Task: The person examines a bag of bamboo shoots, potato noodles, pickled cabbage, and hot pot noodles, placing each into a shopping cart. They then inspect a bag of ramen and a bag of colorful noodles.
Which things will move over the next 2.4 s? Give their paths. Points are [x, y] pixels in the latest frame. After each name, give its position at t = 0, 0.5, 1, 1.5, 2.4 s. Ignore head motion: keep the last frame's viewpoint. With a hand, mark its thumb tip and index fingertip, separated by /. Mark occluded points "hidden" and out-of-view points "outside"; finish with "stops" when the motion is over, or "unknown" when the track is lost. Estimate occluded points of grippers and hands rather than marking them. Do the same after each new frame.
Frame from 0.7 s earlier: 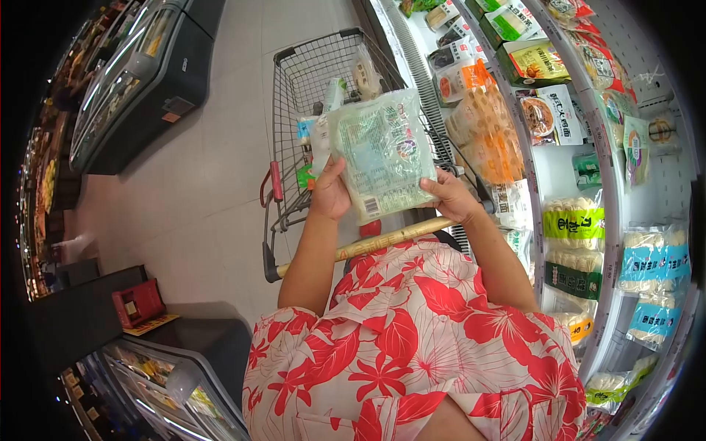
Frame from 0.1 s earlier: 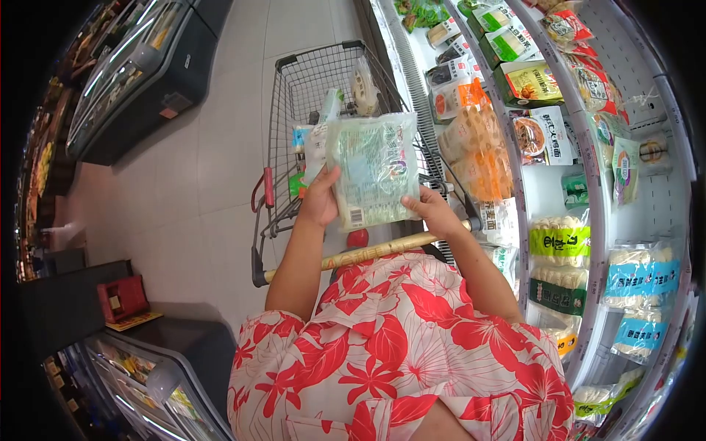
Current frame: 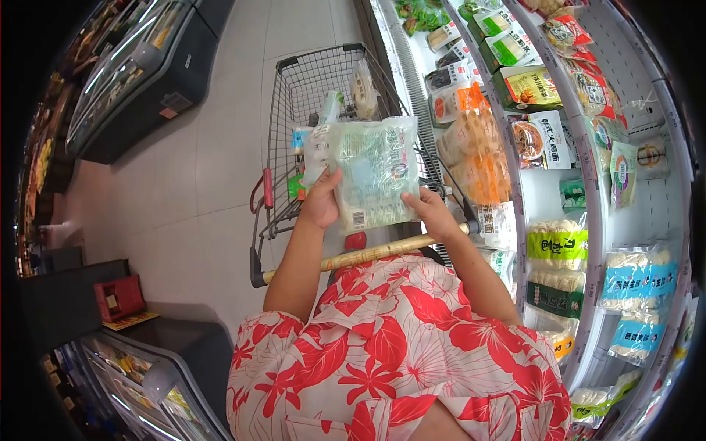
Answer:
right hand: [404, 195]/[397, 193] [412, 185]/[404, 194] [416, 184]/[411, 195] [422, 182]/[412, 199] [404, 197]/[406, 192]

